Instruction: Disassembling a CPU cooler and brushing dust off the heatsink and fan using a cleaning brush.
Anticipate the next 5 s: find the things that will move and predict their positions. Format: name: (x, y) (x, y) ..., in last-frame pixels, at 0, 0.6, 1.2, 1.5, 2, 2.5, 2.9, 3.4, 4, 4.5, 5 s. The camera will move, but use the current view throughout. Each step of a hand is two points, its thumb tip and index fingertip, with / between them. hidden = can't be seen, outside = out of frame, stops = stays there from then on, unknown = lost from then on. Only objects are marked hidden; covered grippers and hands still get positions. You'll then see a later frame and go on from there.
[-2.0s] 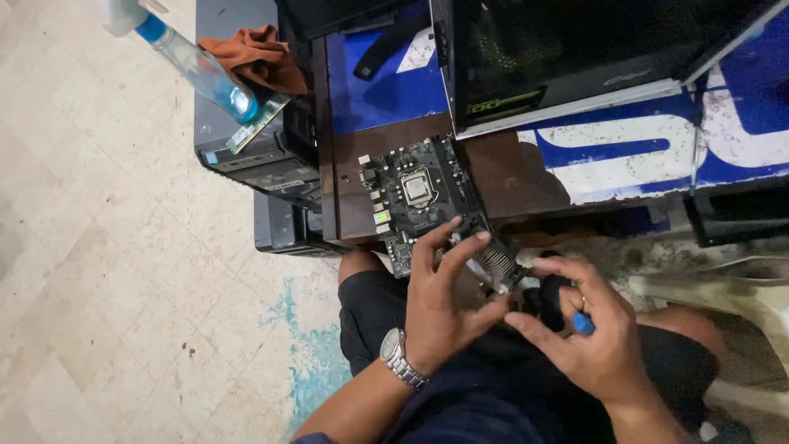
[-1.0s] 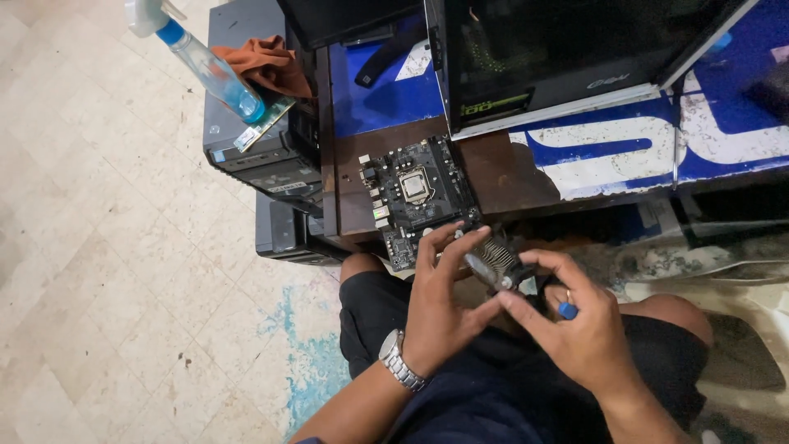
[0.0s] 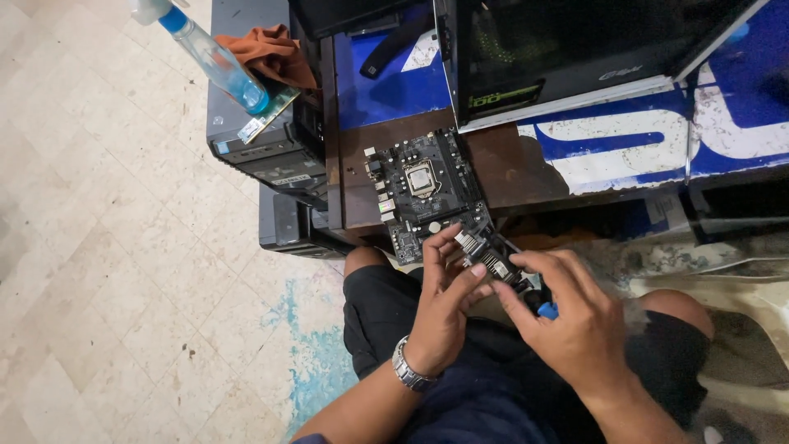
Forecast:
round finned metal heatsink: (487, 259) (477, 263) (481, 279) (472, 280) (453, 274) (460, 296) (459, 294) (420, 280) (408, 281) (400, 282) (391, 285)
black CPU cooler fan with cable: (512, 263) (508, 275) (519, 274) (546, 273) (584, 159) (561, 150) stops
blue-handled cleaning brush: (547, 311) (540, 312) (581, 298) (601, 287) (626, 246) (625, 232) (542, 302) (446, 292) (444, 282) (443, 292) (428, 287)
left hand: (480, 270)/(460, 229) (491, 282)/(467, 235) (480, 292)/(482, 238) (443, 278)/(470, 224) (420, 269)/(458, 238) (434, 280)/(475, 266) (445, 272)/(466, 280) (405, 266)/(419, 271) (400, 279)/(401, 263) (410, 292)/(391, 271) (399, 294)/(381, 268)
right hand: (500, 285)/(517, 259) (492, 300)/(510, 288) (520, 300)/(542, 289) (548, 277)/(568, 267) (613, 173)/(608, 170) (712, 218)/(672, 211) (553, 302)/(553, 303) (450, 301)/(443, 289) (446, 279)/(444, 277) (439, 286)/(441, 289) (426, 286)/(426, 283)

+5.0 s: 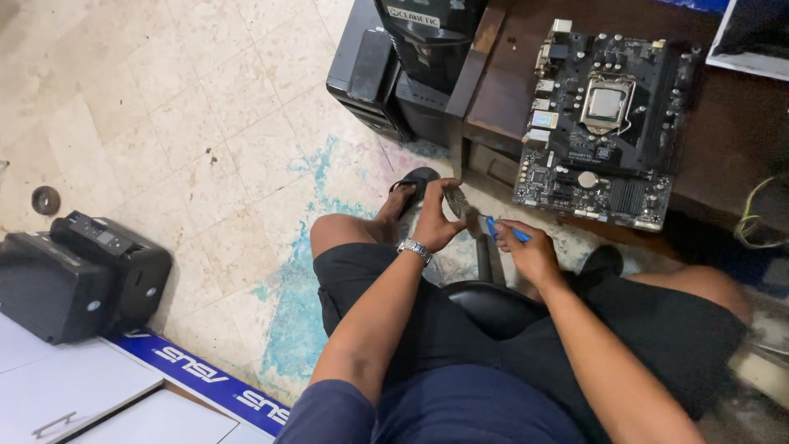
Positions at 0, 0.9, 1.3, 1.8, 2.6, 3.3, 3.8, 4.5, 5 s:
round finned metal heatsink: (460, 206) (449, 195) (457, 209) (467, 202) (470, 197) (457, 194) (462, 213) (436, 219) (438, 215)
blue-handled cleaning brush: (497, 228) (494, 204) (507, 206) (511, 215) (523, 227) (521, 218) (523, 236) (492, 230) (506, 228)
left hand: (462, 219)/(458, 182) (463, 201)/(443, 180) (457, 195)/(456, 189) (465, 181)/(473, 199) (466, 180)/(474, 185) (469, 213)/(452, 175) (463, 196)/(440, 200) (423, 204)/(443, 213) (453, 237)/(427, 186)
right hand: (497, 226)/(496, 222) (502, 202)/(499, 205) (509, 215)/(512, 215) (513, 226)/(525, 222) (521, 226)/(518, 237) (535, 217)/(530, 215) (534, 239)/(528, 234) (497, 233)/(498, 228) (518, 225)/(514, 225)

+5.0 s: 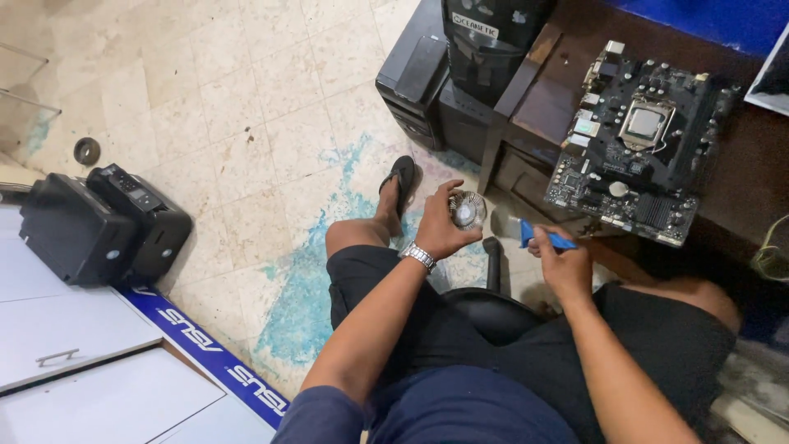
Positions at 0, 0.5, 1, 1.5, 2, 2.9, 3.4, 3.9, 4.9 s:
round finned metal heatsink: (466, 210) (468, 224) (466, 232) (456, 223) (465, 218) (459, 226) (462, 223) (468, 152) (459, 194)
blue-handled cleaning brush: (529, 233) (513, 230) (527, 229) (526, 222) (515, 245) (519, 236) (509, 235) (536, 240) (547, 247)
left hand: (478, 233)/(460, 182) (462, 249)/(473, 199) (464, 254)/(467, 207) (462, 242)/(442, 198) (464, 206)/(462, 210) (448, 209)/(453, 225) (464, 206)/(445, 221) (479, 148)/(463, 141) (463, 176)/(444, 182)
right hand: (541, 232)/(537, 232) (521, 228)/(520, 223) (526, 231)/(527, 227) (533, 223)/(531, 221) (523, 243)/(521, 242) (517, 247)/(521, 240) (510, 242)/(512, 234) (542, 241)/(542, 239) (555, 248)/(555, 243)

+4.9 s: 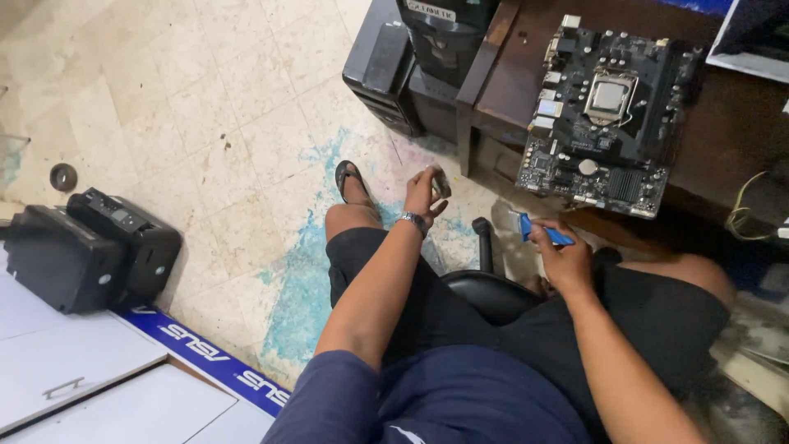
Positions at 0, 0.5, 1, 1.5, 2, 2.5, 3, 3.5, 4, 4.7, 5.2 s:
round finned metal heatsink: (439, 184) (454, 216) (440, 222) (454, 231) (448, 230) (452, 233) (450, 228) (448, 215) (430, 210) (432, 215) (430, 206)
blue-handled cleaning brush: (530, 228) (515, 226) (518, 216) (495, 232) (502, 220) (503, 215) (497, 205) (493, 216) (501, 212) (503, 219) (501, 221)
left hand: (441, 165)/(424, 173) (451, 207)/(450, 208) (453, 210)/(431, 197) (455, 250)/(457, 209) (455, 249)/(446, 209) (459, 252)/(448, 210) (456, 245)/(440, 205) (440, 207)/(435, 197) (415, 200)/(434, 196) (414, 200)/(439, 202) (448, 220)/(417, 192)
right hand: (538, 229)/(538, 223) (521, 225)/(520, 223) (529, 217)/(523, 210) (498, 230)/(498, 224) (499, 227)/(501, 216) (500, 224)/(499, 216) (496, 210)/(497, 203) (502, 216)/(499, 210) (504, 213)/(503, 209) (502, 222)/(503, 215) (511, 220)/(504, 220)

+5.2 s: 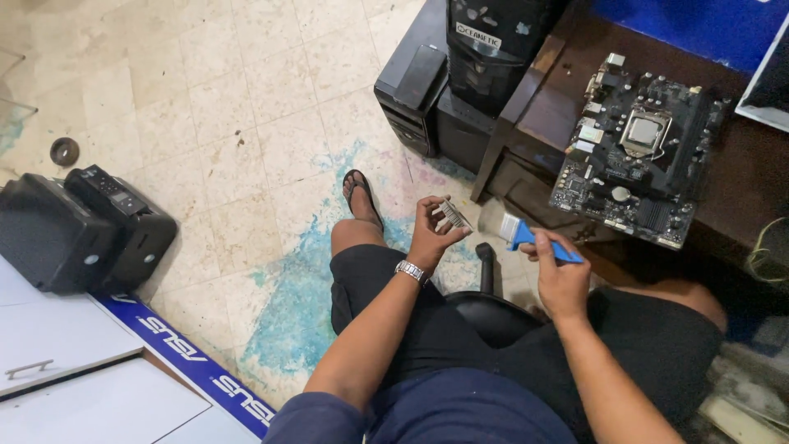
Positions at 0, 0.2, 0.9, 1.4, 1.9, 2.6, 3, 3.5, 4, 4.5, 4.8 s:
round finned metal heatsink: (454, 216) (459, 215) (452, 217) (454, 234) (459, 228) (457, 208) (462, 203) (487, 216) (486, 213) (476, 223) (476, 237)
blue-handled cleaning brush: (526, 236) (517, 240) (528, 235) (495, 254) (527, 240) (543, 236) (547, 251) (538, 254) (537, 249) (530, 256) (539, 264)
left hand: (471, 230)/(442, 201) (476, 233)/(446, 205) (448, 205)/(450, 206) (454, 209)/(465, 229) (463, 253)/(460, 193) (476, 226)/(438, 179) (470, 200)/(446, 188) (486, 196)/(492, 201) (483, 193)/(488, 211) (475, 211)/(473, 201) (466, 225)/(481, 208)
right hand: (537, 235)/(528, 236) (527, 235)/(523, 237) (543, 239)/(535, 237) (491, 263)/(491, 253) (530, 244)/(529, 237) (557, 238)/(551, 234) (566, 249)/(553, 248) (544, 265)/(538, 251) (543, 253)/(541, 250) (545, 256)/(536, 258) (532, 256)/(540, 247)

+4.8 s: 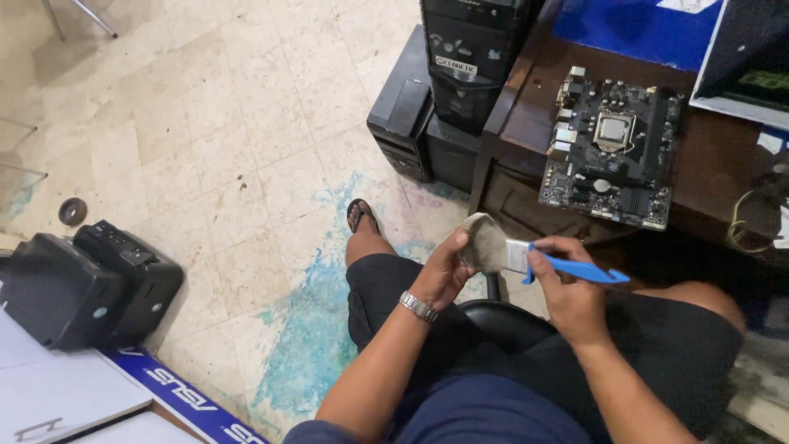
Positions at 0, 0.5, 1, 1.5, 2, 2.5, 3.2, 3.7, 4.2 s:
round finned metal heatsink: (480, 243) (478, 249) (497, 245) (495, 251) (492, 253) (471, 238) (453, 238) (485, 111) (473, 127)
blue-handled cleaning brush: (541, 259) (557, 300) (585, 271) (563, 284) (566, 292) (569, 282) (532, 270) (558, 287) (561, 277)
left hand: (469, 232)/(481, 216) (479, 263)/(478, 224) (518, 272)/(499, 202) (487, 271)/(503, 219) (484, 284)/(495, 218) (473, 226)/(467, 220) (466, 270)/(434, 212) (512, 128)/(483, 76) (506, 143)/(445, 97)
right hand: (534, 252)/(540, 244) (520, 286)/(522, 273) (558, 258)/(555, 248) (525, 269)/(523, 265) (519, 281)/(512, 275) (533, 259)/(531, 244) (518, 270)/(509, 263) (537, 284)/(530, 275) (548, 270)/(542, 264)

